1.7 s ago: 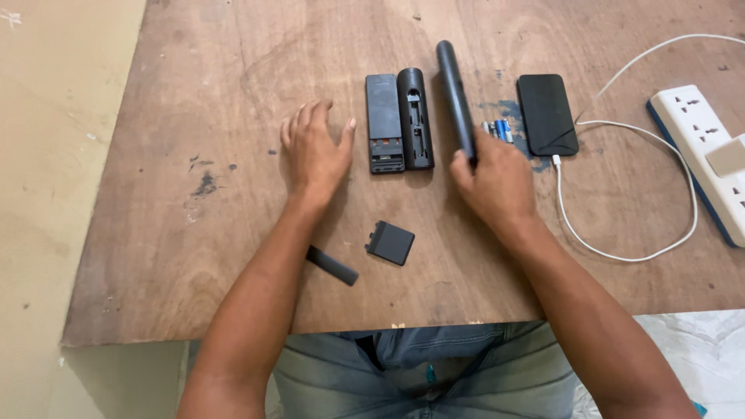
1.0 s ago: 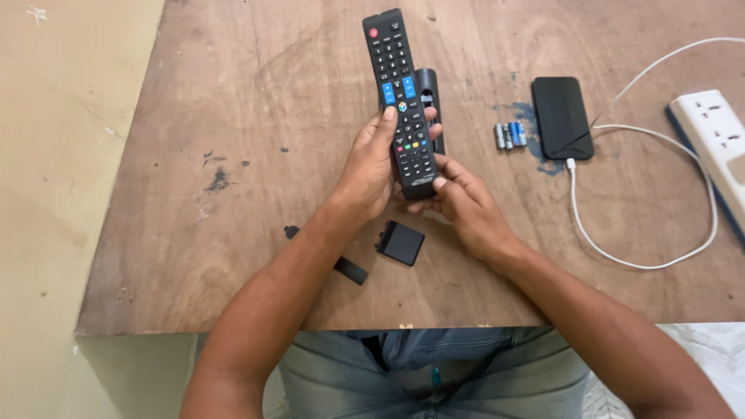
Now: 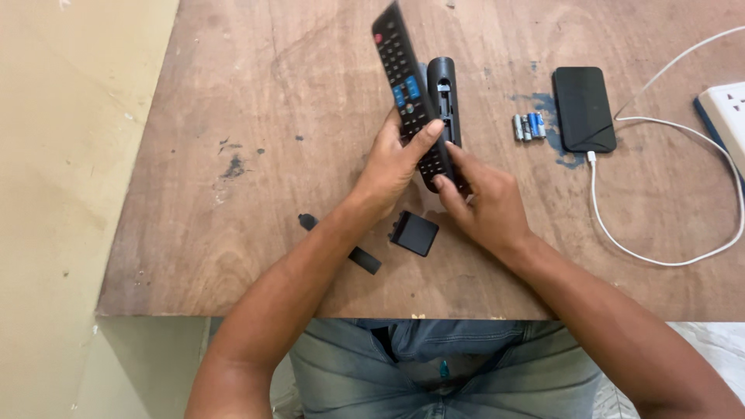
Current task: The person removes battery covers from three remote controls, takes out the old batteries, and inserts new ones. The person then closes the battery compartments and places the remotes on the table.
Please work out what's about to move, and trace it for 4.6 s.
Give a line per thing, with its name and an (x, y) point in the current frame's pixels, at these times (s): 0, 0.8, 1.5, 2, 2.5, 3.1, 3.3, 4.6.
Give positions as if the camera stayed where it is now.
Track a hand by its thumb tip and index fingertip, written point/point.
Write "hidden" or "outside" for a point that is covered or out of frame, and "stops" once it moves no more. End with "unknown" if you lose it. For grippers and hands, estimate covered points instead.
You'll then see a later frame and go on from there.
long black remote with blue buttons: (412, 100) (412, 113) (436, 132) (428, 127) (426, 128) (427, 130) (428, 131) (442, 138)
gray AAA battery: (518, 128) (518, 128) (518, 128) (485, 132) (492, 127) (453, 156) (458, 155) (437, 162)
left hand: (435, 123)/(429, 101) (392, 106)/(441, 120) (414, 125)/(457, 144) (407, 120)/(450, 137) (405, 121)/(449, 139) (407, 122)/(450, 140) (407, 123)/(449, 140) (420, 133)/(454, 155)
right hand: (440, 179)/(447, 143) (476, 151)/(487, 144) (514, 136)/(516, 115) (483, 152)/(481, 138) (505, 121)/(501, 105) (461, 160)/(461, 151) (466, 161)/(457, 141) (454, 157)/(447, 138)

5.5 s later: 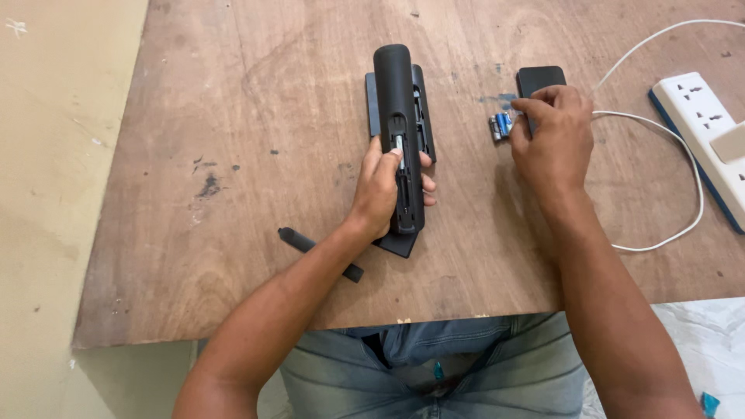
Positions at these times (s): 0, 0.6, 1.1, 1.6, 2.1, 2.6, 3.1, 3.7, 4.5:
long black remote with blue buttons: (399, 137) (394, 138) (399, 136) (396, 138) (396, 138) (396, 139) (398, 138) (398, 139) (388, 126)
gray and black AAA battery: (495, 129) (495, 129) (464, 129) (434, 141) (420, 170) (413, 160) (394, 198) (382, 205) (399, 187)
left hand: (398, 148)/(409, 140) (379, 136)/(405, 142) (385, 138)/(408, 140) (381, 140)/(403, 143) (382, 138)/(411, 150) (383, 137)/(409, 148) (384, 139)/(410, 146) (385, 142)/(409, 146) (397, 140)/(403, 124)
right hand: (518, 119)/(514, 105) (490, 135)/(492, 123) (476, 136)/(482, 131) (461, 139)/(463, 127) (439, 158)/(428, 138) (434, 163)/(421, 149) (418, 188)/(405, 173) (413, 190)/(402, 176) (412, 184)/(416, 169)

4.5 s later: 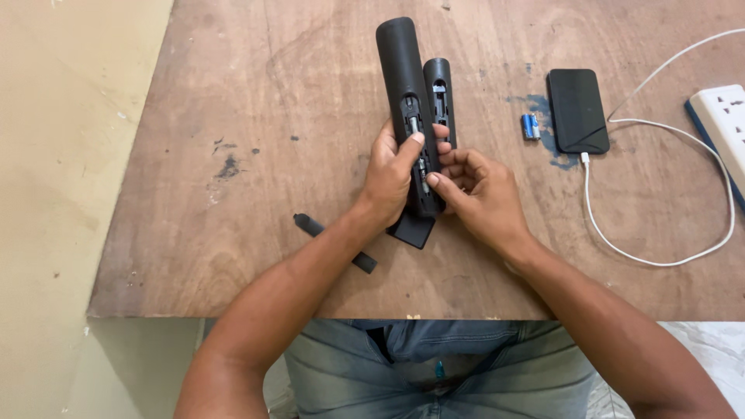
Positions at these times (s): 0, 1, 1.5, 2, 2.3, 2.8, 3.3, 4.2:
long black remote with blue buttons: (411, 118) (413, 112) (461, 103) (444, 112) (447, 114) (444, 118) stops
left hand: (418, 133)/(426, 116) (400, 121)/(425, 113) (431, 130)/(438, 98) (430, 133)/(434, 112) (430, 137)/(442, 122) (425, 134)/(439, 129) stops
right hand: (431, 179)/(435, 163) (417, 191)/(429, 159) (443, 188)/(435, 143) (453, 158)/(432, 150) (445, 163)/(427, 153) (437, 176)/(426, 164) stops

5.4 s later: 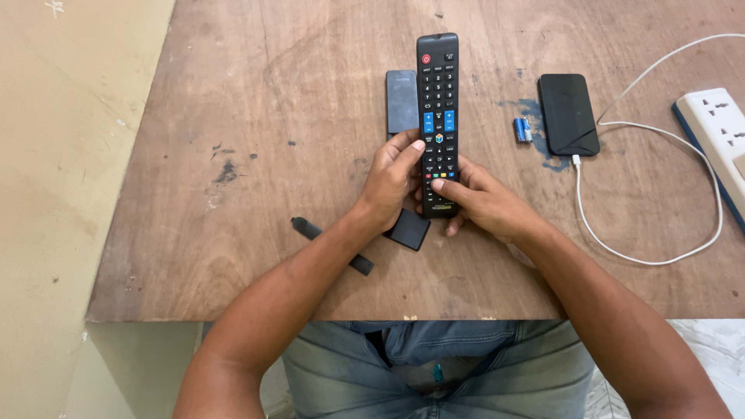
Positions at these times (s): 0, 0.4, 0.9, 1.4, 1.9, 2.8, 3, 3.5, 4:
long black remote with blue buttons: (439, 126) (439, 126) (440, 126) (424, 112) (415, 108) (485, 107) (477, 114) (469, 102) (475, 111)
left hand: (420, 141)/(435, 135) (420, 141)/(435, 136) (420, 141)/(435, 136) (436, 147)/(442, 127) (415, 127)/(430, 118) (476, 185)/(484, 146) (476, 182)/(481, 147) (472, 181)/(475, 158) (472, 178)/(467, 151)
right hand: (434, 180)/(423, 173) (435, 179)/(423, 173) (434, 180)/(423, 172) (431, 182)/(447, 139) (419, 196)/(449, 130) (502, 129)/(488, 143) (495, 127)/(482, 149) (479, 145)/(490, 125) (481, 148)/(496, 135)

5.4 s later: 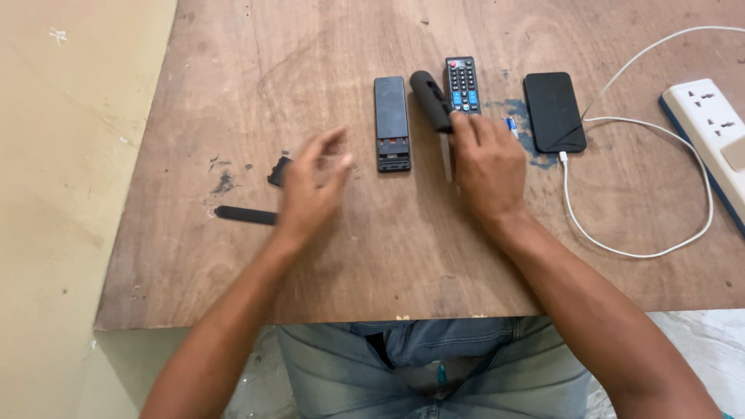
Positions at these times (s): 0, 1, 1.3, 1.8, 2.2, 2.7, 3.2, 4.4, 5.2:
shorter rounded black remote: (435, 106) (416, 148) (409, 148) (409, 152) (416, 154) stops
blue AAA battery: (510, 123) (510, 123) (510, 123) (503, 117) (448, 124) (435, 140) (439, 141) stops
left hand: (347, 163)/(341, 138) (400, 132)/(434, 141) (397, 133)/(432, 141) (399, 138)/(432, 146) (405, 137)/(436, 142) stops
right hand: (461, 137)/(455, 112) (543, 114)/(540, 88) (518, 137)/(501, 99) (504, 129)/(501, 106) (453, 135)/(445, 123) (436, 153)/(432, 141) (441, 149)/(434, 134) (453, 139)/(440, 129) (453, 140)/(447, 131)

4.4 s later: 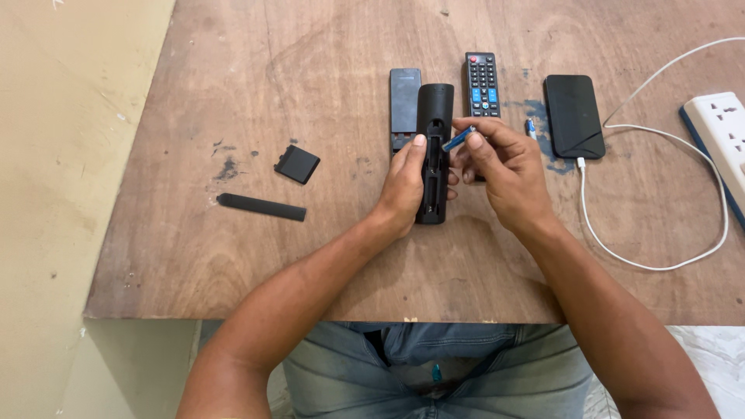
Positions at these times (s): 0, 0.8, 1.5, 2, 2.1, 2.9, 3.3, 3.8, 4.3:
right hand: (470, 137)/(456, 126) (468, 138)/(461, 128) (460, 141)/(456, 133) (472, 132)/(463, 122) (476, 131)/(469, 122) (477, 131)/(467, 116) (457, 150)/(454, 136) (469, 141)/(468, 121) (456, 153)/(446, 138)

